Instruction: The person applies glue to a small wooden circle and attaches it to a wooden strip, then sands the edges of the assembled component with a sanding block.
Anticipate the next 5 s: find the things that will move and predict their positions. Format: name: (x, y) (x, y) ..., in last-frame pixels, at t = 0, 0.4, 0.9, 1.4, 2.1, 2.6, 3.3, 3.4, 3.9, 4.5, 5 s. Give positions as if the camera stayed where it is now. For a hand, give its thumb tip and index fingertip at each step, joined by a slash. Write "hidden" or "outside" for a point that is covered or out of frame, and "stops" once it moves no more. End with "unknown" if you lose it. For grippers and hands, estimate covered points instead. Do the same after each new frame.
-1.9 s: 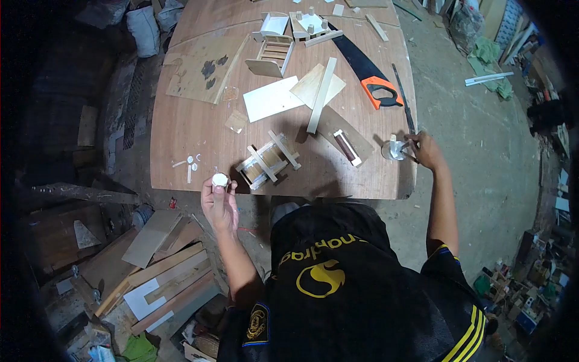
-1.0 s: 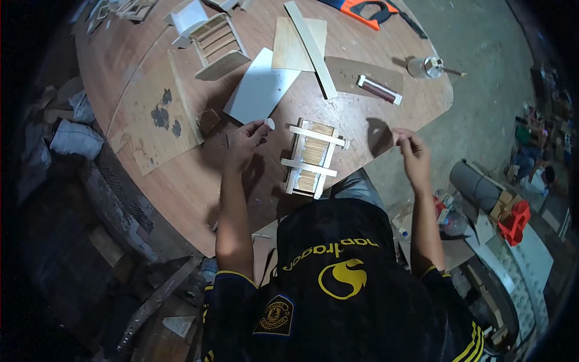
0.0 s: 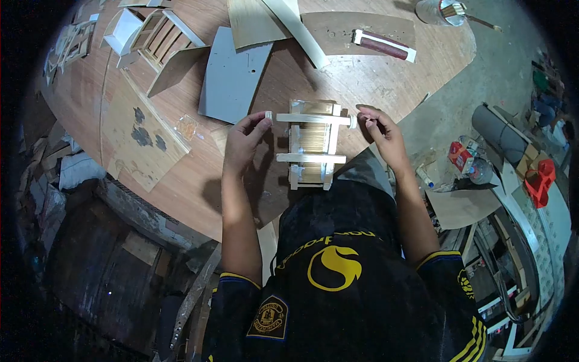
right hand: (367, 122)/(361, 109) (368, 122)/(362, 110) (369, 121)/(362, 112) (366, 122)/(360, 113) (357, 125)/(354, 113) (356, 129)/(356, 110) (348, 126)/(349, 107) (352, 125)/(353, 106) (359, 129)/(358, 110) (358, 130)/(356, 111) (355, 131)/(355, 111)

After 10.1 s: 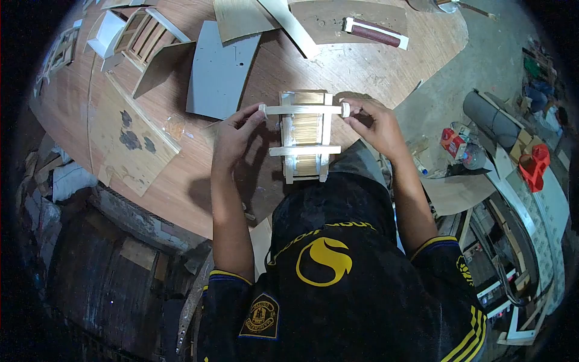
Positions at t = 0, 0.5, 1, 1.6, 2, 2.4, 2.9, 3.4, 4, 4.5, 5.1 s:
right hand: (351, 119)/(349, 101) (350, 118)/(347, 99) (351, 121)/(346, 97) (354, 123)/(352, 95) (354, 123)/(353, 97) (354, 123)/(352, 97) (341, 117)/(342, 89) (307, 117)/(302, 103) stops

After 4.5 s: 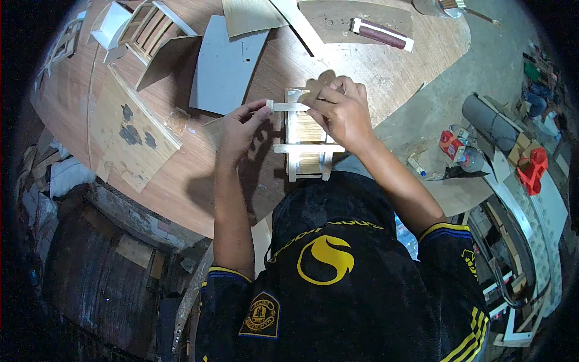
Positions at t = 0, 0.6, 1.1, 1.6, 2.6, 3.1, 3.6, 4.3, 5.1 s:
small wooden disc: (270, 106) (270, 105) (267, 107) (268, 107) (269, 106) (268, 107) (260, 109) (256, 131) (256, 131)
left hand: (269, 109)/(267, 103) (268, 109)/(267, 102) (264, 108)/(263, 102) (267, 110)/(265, 105) (268, 111)/(265, 105) (262, 108)/(264, 105) (256, 111)/(257, 106) (232, 129)/(231, 121) (240, 162)/(240, 152)
right hand: (313, 113)/(306, 100) (312, 113)/(305, 99) (312, 113)/(307, 101) (311, 113)/(307, 100) (311, 113)/(306, 101) (313, 115)/(309, 99) (312, 114)/(308, 101) (398, 85)/(394, 77) (336, 120)/(332, 97)

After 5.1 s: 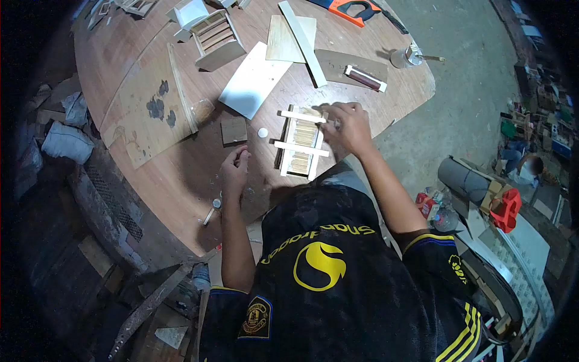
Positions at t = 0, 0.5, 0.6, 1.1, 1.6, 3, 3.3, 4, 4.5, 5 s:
narrow wooden strip: (302, 117) (300, 117) (300, 116) (300, 116) (306, 109) (330, 160) (344, 173) (399, 181) (402, 189) (380, 167)
sanding block with dark red sandpaper: (365, 79) (365, 79) (365, 79) (365, 79) (365, 79) (365, 79) (360, 78) (404, 164) (472, 119) (463, 110)
left hand: (244, 151)/(246, 146) (244, 156)/(244, 152) (244, 156)/(244, 151) (243, 157)/(242, 153) (243, 157)/(243, 152) (341, 168)/(320, 161) (349, 169)/(330, 167) (402, 181)/(374, 158) (408, 202)/(390, 176) (384, 183)/(367, 162)
right hand: (326, 125)/(325, 108) (308, 125)/(306, 111) (308, 123)/(306, 110) (310, 122)/(307, 113) (317, 121)/(315, 108) (372, 86)/(371, 64) (375, 89)/(370, 72) (471, 156)/(459, 156) (516, 138)/(520, 95) (504, 133)/(490, 85)

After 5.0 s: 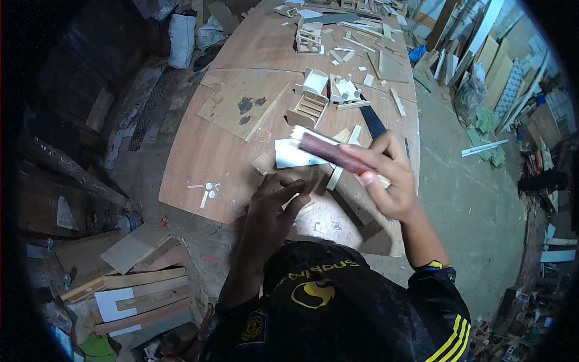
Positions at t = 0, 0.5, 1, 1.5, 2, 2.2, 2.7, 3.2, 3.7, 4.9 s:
small wooden disc: hidden hidden hidden hidden hidden (310, 196) (313, 207) (313, 208) hidden hidden
narrow wooden strip: (308, 185) (306, 182) (309, 160) (293, 147) (292, 146) (309, 161) (309, 178) (306, 181) (309, 157) (319, 166)
sanding block with dark red sandpaper: (339, 157) (315, 162) (325, 140) (333, 146) (336, 159) (328, 115) (310, 132) (314, 140) (323, 132) (360, 121)
left hand: (305, 197)/(306, 183) (310, 191)/(308, 179) (306, 168)/(307, 156) (293, 159)/(288, 149) (290, 158)/(289, 147) (313, 168)/(311, 157) (308, 170)/(312, 157) (304, 162)/(310, 157) (307, 164)/(306, 153) (315, 177)/(316, 160)
right hand: (362, 181)/(347, 146) (343, 190)/(322, 162) (342, 168)/(333, 139) (346, 179)/(339, 148) (350, 184)/(344, 154) (344, 151)/(342, 113) (327, 168)/(320, 127) (327, 170)/(321, 135) (339, 170)/(332, 128) (392, 142)/(354, 132)

